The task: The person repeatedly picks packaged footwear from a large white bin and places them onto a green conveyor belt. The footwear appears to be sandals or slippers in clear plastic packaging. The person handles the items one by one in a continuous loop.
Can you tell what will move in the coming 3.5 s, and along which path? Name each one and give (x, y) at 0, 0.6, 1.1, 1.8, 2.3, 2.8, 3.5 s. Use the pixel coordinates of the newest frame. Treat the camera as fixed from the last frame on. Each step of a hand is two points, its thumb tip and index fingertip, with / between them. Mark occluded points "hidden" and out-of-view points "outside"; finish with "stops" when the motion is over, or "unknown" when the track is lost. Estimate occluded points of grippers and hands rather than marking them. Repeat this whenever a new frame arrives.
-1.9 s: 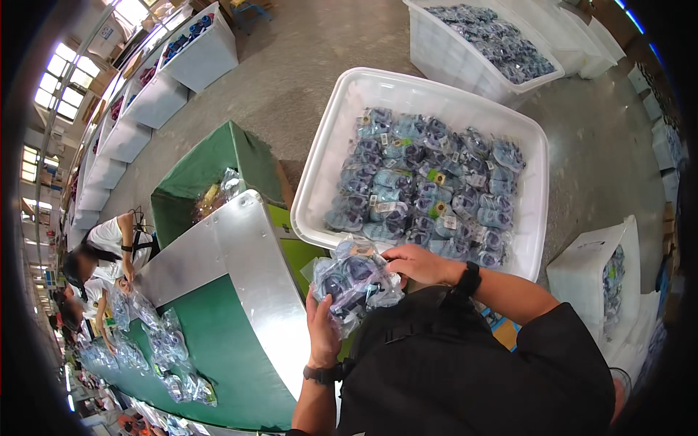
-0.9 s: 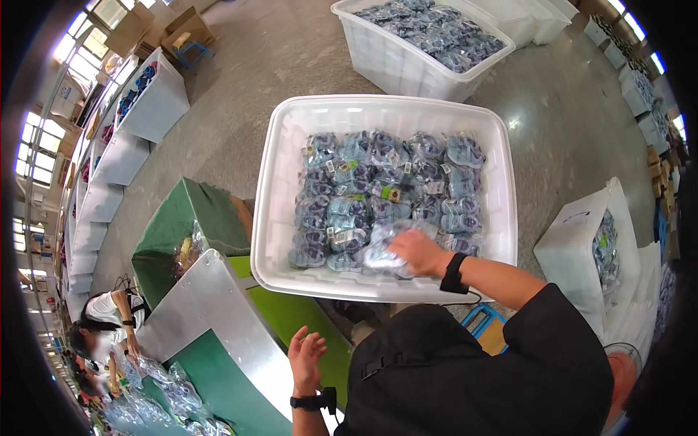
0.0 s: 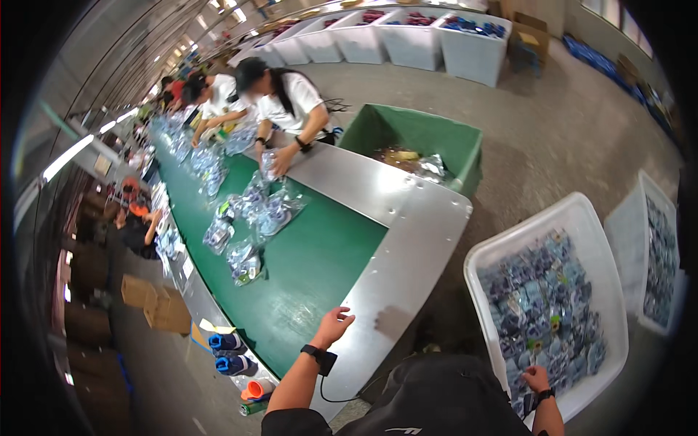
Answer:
bagged pair of light blue shoes: (244, 262) (244, 262) (244, 262) (244, 262) (251, 270) (289, 278) (339, 262)
left hand: (354, 316)/(348, 310) (267, 303)/(258, 304) (284, 294)/(273, 294) (213, 291)/(207, 285) (255, 280)/(247, 277) (273, 279)/(263, 279) (332, 260)/(326, 253)
right hand: (522, 376)/(527, 372) (522, 369)/(525, 362) (520, 359)/(526, 354) (552, 342)/(557, 337) (538, 358)/(542, 350) (641, 231)/(640, 224) (515, 366)/(521, 356)

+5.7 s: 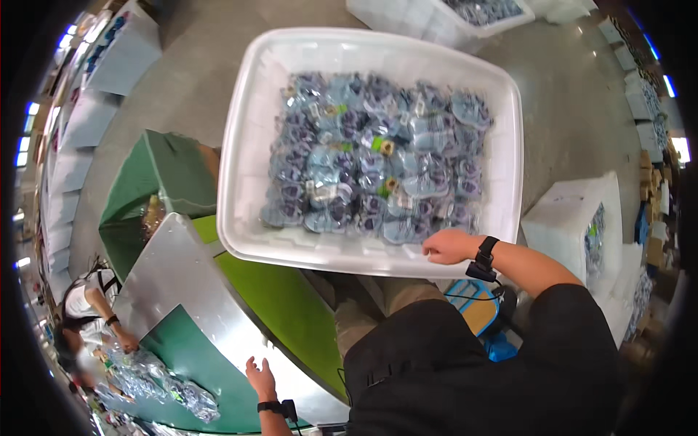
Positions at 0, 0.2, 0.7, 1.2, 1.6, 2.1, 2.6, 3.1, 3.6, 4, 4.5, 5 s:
bagged pair of light blue shoes: hidden hidden hidden hidden hidden hidden hidden (207, 397) (210, 388) (219, 379) (290, 368) (315, 353)
blue stool with wooden seat: (476, 306) (476, 306) (466, 318) (460, 309) (404, 331) hidden hidden hidden hidden hidden hidden hidden
left hand: (263, 359)/(252, 357) (249, 358)/(234, 355) (244, 358)/(229, 359) (268, 358)/(240, 358) (273, 361)/(248, 358) (272, 355)/(244, 353) (265, 350)/(244, 344) (225, 390)/(214, 392) (218, 374)/(206, 380) (243, 380)/(236, 385) (305, 383)/(309, 381) (314, 378)/(322, 373)
right hand: (433, 258)/(430, 251) (443, 308)/(439, 306) (445, 337)/(447, 333) (446, 332)/(446, 327) (453, 316)/(451, 314) (496, 292)/(487, 291) (364, 268)/(355, 261) (366, 250)/(360, 246) (369, 250)/(363, 248) (336, 276)/(324, 270) (326, 364)/(312, 361) (441, 314)/(423, 299)

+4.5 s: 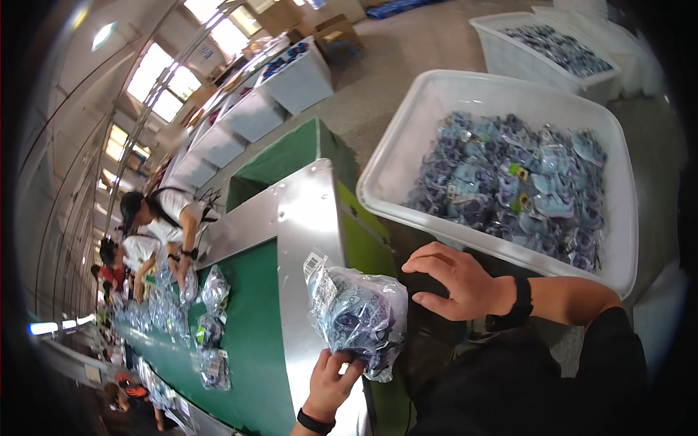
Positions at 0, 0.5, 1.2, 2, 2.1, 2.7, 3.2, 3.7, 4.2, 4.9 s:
bagged pair of light blue shoes: (358, 314) (409, 284) (437, 248) (515, 127) (546, 131) hidden hidden hidden hidden hidden
bagged pair of light blue shoes: (214, 368) (214, 368) (214, 368) (214, 368) (214, 368) (214, 368) (225, 370) (254, 374) (265, 361) (413, 278)
left hand: (354, 366)/(363, 360) (377, 347)/(395, 339) (408, 328)/(412, 305) (407, 299)/(410, 276) (387, 309)/(388, 287) (310, 334)/(301, 324) (243, 372)/(228, 374) (250, 378)/(246, 383) (258, 375)/(250, 375) (370, 304)/(387, 294)
right hand: (418, 299)/(406, 269) (579, 209)/(557, 179) (450, 327)/(395, 284) (549, 150)/(537, 131) (568, 140)/(563, 119) (533, 197)/(524, 180) (528, 227)/(517, 210) (507, 256)/(496, 240) (468, 267)/(455, 251) (402, 321)/(379, 307)

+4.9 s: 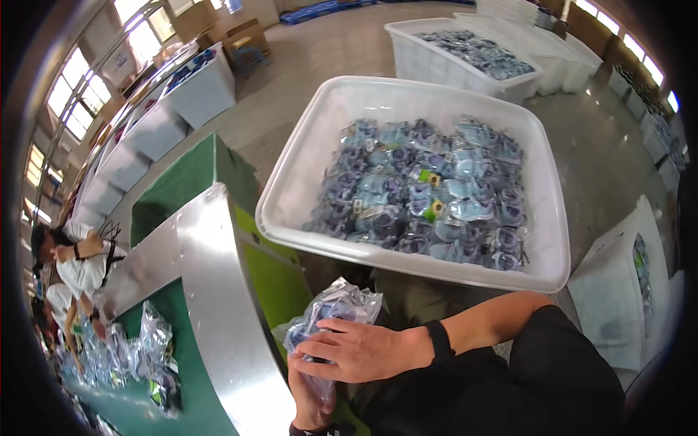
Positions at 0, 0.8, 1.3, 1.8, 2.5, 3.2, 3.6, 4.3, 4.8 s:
bagged pair of light blue shoes: (330, 327) (405, 226) hidden hidden hidden (402, 234) (402, 234) hidden hidden
bagged pair of light blue shoes: (155, 330) (155, 330) (155, 330) (180, 325) (198, 344) (294, 289) (416, 193) stops
left hand: (290, 349)/(306, 333) (231, 375)/(224, 360) (182, 356)/(176, 355) (172, 338)/(161, 340) (207, 362)/(187, 364) (274, 372)/(243, 361) (246, 385)/(227, 375) (216, 399)/(200, 392) (200, 404)/(182, 402)
right hand: (329, 368)/(301, 360) (437, 250)/(423, 237) (437, 256)/(426, 241) (436, 262)/(428, 250) (400, 270)/(388, 251) (318, 296)/(297, 274) (436, 212)/(429, 196) (401, 243)/(382, 234) (423, 235)/(412, 217)

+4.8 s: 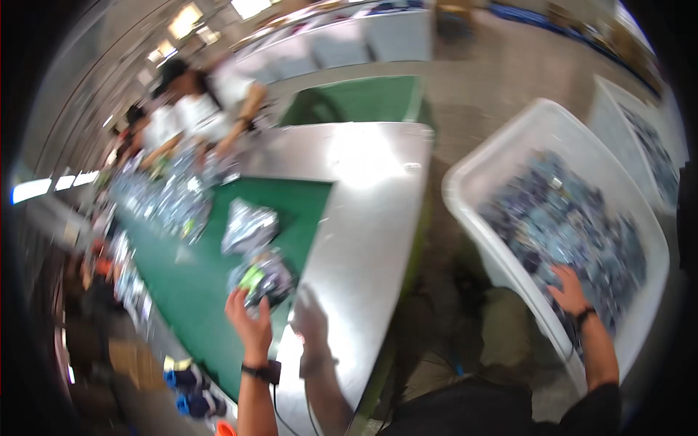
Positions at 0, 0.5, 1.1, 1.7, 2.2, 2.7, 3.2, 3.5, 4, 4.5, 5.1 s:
bagged pair of shoes with green tag: (262, 278) (273, 273) (284, 273) (471, 294) (590, 209) (587, 229) stops
bagged pair of light blue shoes: (250, 227) (250, 227) (250, 227) (250, 227) (250, 227) (250, 227) (250, 227) (293, 238) (327, 288) (357, 299) (407, 327)
left hand: (263, 302)/(247, 290) (250, 275)/(247, 279) (262, 280)/(255, 270) (424, 305)/(437, 291) (400, 325)/(401, 310) (323, 305)/(322, 293) (266, 249)/(248, 239) (278, 247)/(258, 247) (301, 303)/(289, 286) (325, 299)/(304, 273) (361, 322)/(338, 298)
right hand: (551, 291)/(554, 269) (579, 293)/(584, 271) (506, 301)/(503, 276) (466, 322)/(464, 309) (606, 231)/(613, 205) (584, 266)/(591, 252) (574, 327)/(579, 312) (566, 330)/(572, 313) (521, 338)/(525, 308) (448, 346)/(445, 315) (429, 313)/(420, 300)

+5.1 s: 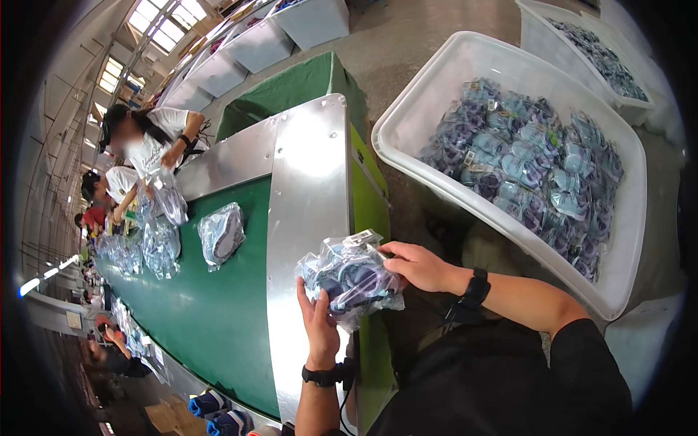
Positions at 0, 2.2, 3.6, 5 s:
bagged pair of light blue shoes: (221, 234) (221, 234) (299, 263) (475, 128)
left hand: (325, 293)/(301, 277) (268, 274)/(255, 266) (286, 282)/(264, 275) (321, 284)/(315, 273)
right hand: (386, 263)/(377, 254) (548, 216)/(544, 195) (509, 241)/(505, 224) (493, 153)/(486, 126)

